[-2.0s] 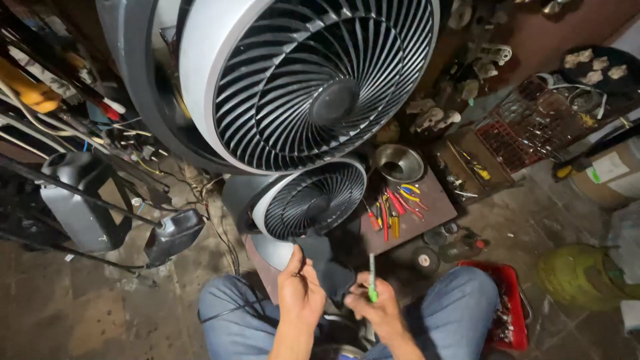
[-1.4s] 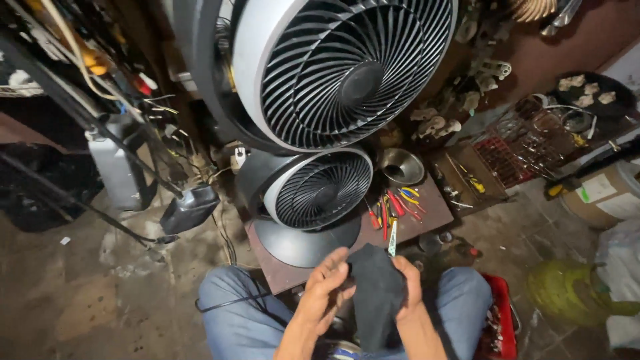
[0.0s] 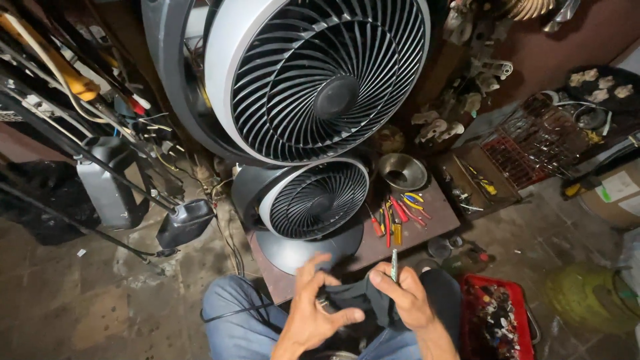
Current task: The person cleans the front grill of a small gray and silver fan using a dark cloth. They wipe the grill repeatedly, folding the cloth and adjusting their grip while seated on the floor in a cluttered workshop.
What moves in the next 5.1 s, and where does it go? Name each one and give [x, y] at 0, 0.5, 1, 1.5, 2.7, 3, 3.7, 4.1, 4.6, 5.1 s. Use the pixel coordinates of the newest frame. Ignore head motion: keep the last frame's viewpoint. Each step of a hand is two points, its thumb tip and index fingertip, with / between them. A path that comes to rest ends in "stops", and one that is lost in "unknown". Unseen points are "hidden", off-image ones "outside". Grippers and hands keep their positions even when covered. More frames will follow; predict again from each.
dark gray cloth: [360, 300] [344, 290] [357, 273] [356, 278] [339, 305] [341, 290] [331, 215] [337, 217] [327, 206] [337, 208]
thin green-handled tool: [394, 268] [394, 251] [407, 250] hidden hidden hidden hidden hidden hidden hidden
left hand: [362, 313]/[337, 294] [322, 260]/[328, 265] [322, 274]/[322, 268] [363, 299]/[359, 282] [330, 278]/[328, 282] [319, 267]/[322, 243] [298, 194]/[260, 152] [291, 198]/[260, 162] [291, 196]/[262, 163] [291, 198]/[262, 173]
right hand: [372, 273]/[382, 292] [375, 258]/[380, 273] [386, 250]/[388, 252] [370, 289]/[370, 294] [347, 313]/[345, 290] [346, 295]/[341, 280] [342, 227]/[341, 210] [350, 232]/[344, 212] [341, 218]/[327, 204] [352, 222]/[343, 201]

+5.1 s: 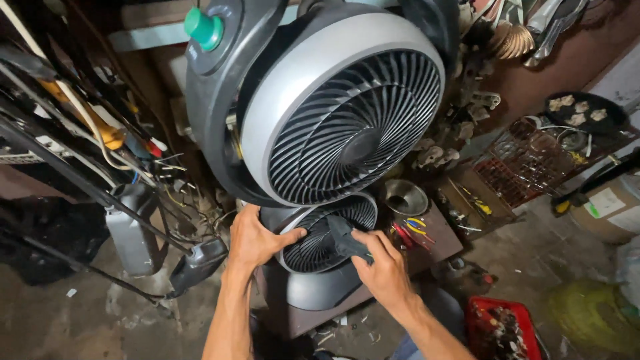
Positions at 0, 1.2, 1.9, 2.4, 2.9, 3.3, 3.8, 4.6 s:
dark gray cloth: [347, 240] [352, 238] [353, 234] [360, 256] [353, 257] [351, 228] [360, 232] [369, 241]
thin green-handled tool: hidden hidden hidden hidden hidden hidden [370, 247] [379, 258]
left hand: [302, 232]/[271, 208] [300, 230]/[267, 203] [302, 230]/[268, 195] [302, 230]/[267, 200] [303, 231]/[268, 195] [303, 229]/[268, 205] [304, 231]/[269, 212] [302, 229]/[267, 206]
right hand: [362, 254]/[354, 233] [361, 249]/[357, 234] [362, 244]/[357, 228] [363, 274]/[366, 255] [358, 274]/[359, 254] [355, 245]/[358, 225] [361, 244]/[366, 227] [368, 251]/[372, 235]

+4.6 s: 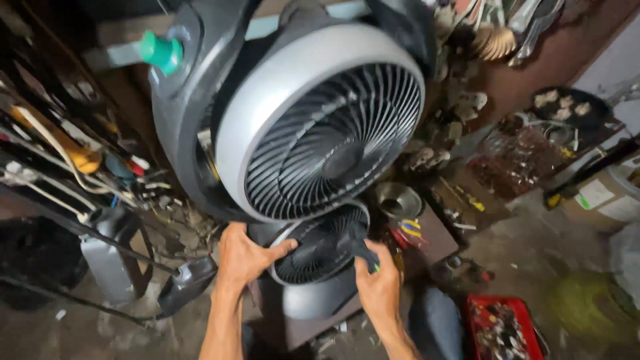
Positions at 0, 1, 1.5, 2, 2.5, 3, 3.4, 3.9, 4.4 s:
dark gray cloth: [362, 249] [351, 243] [351, 239] [363, 252] [358, 266] [352, 269] [352, 242] [364, 256] [357, 276]
thin green-handled tool: [373, 266] [363, 264] [361, 254] [376, 272] [374, 288] [368, 291] [361, 261] [379, 278] [373, 298]
left hand: [292, 242]/[256, 219] [294, 241]/[258, 216] [294, 242]/[262, 216] [294, 241]/[258, 212] [293, 241]/[253, 238] [293, 241]/[258, 230] [294, 242]/[257, 236] [295, 242]/[258, 233] [294, 242]/[260, 229]
right hand: [362, 259]/[365, 243] [354, 260]/[356, 241] [352, 252]/[356, 233] [361, 263]/[365, 249] [355, 277]/[360, 268] [351, 285]/[355, 271] [351, 256]/[355, 239] [360, 266]/[365, 260] [353, 284]/[360, 278]

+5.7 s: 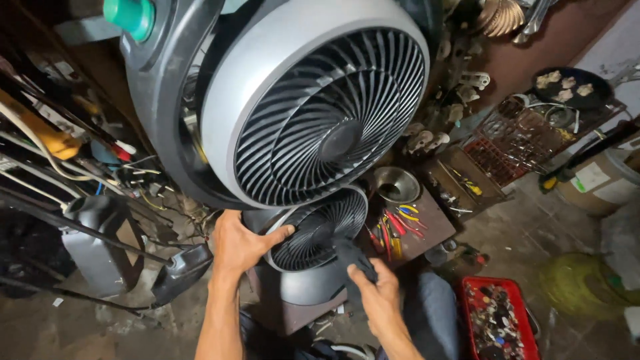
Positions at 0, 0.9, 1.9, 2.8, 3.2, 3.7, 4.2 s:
dark gray cloth: [353, 263] [354, 250] [345, 278] [342, 264] [348, 281] [332, 273] [336, 270]
left hand: [290, 228]/[256, 208] [291, 229]/[259, 206] [290, 227]/[255, 193] [293, 232]/[255, 195] [291, 230]/[255, 197] [290, 232]/[255, 203] [294, 232]/[257, 196]
right hand: [351, 268]/[356, 271] [350, 248]/[356, 244] [343, 273]/[344, 279] [340, 256]/[359, 260] [345, 275]/[344, 291] [332, 263]/[327, 276] [334, 261]/[331, 275]

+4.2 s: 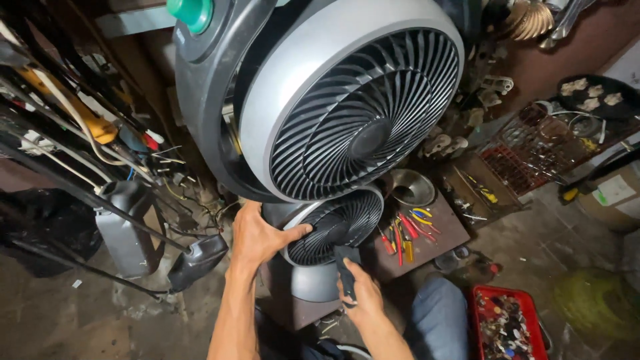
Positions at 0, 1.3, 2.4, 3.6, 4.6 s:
dark gray cloth: [347, 267] [350, 279] [354, 282] [343, 266] [345, 279]
right hand: [345, 259]/[342, 272] [353, 274]/[350, 287] [360, 278]/[351, 289] [350, 267]/[344, 274] [351, 278]/[343, 287]

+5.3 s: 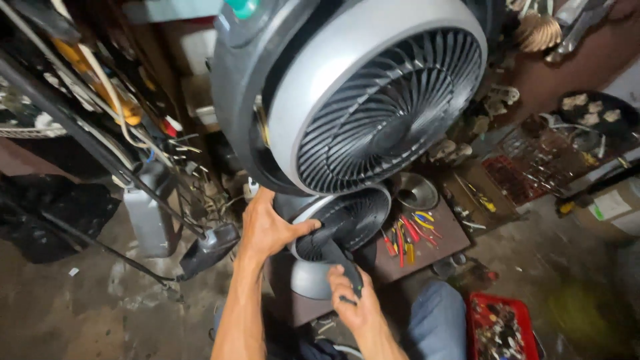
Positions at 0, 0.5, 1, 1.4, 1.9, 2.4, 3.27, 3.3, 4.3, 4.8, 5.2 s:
dark gray cloth: [345, 265] [344, 263] [338, 278] [332, 271] [328, 271] [324, 282] [324, 287] [325, 287] [323, 280] [345, 284] [321, 268]
right hand: [348, 266]/[342, 269] [349, 275]/[348, 274] [345, 283]/[340, 289] [339, 271]/[333, 277] [329, 273]/[330, 275] [329, 276]/[318, 282] [328, 280]/[328, 289] [329, 282]/[329, 292] [328, 272]/[324, 283] [350, 276]/[340, 283] [325, 255]/[321, 256]

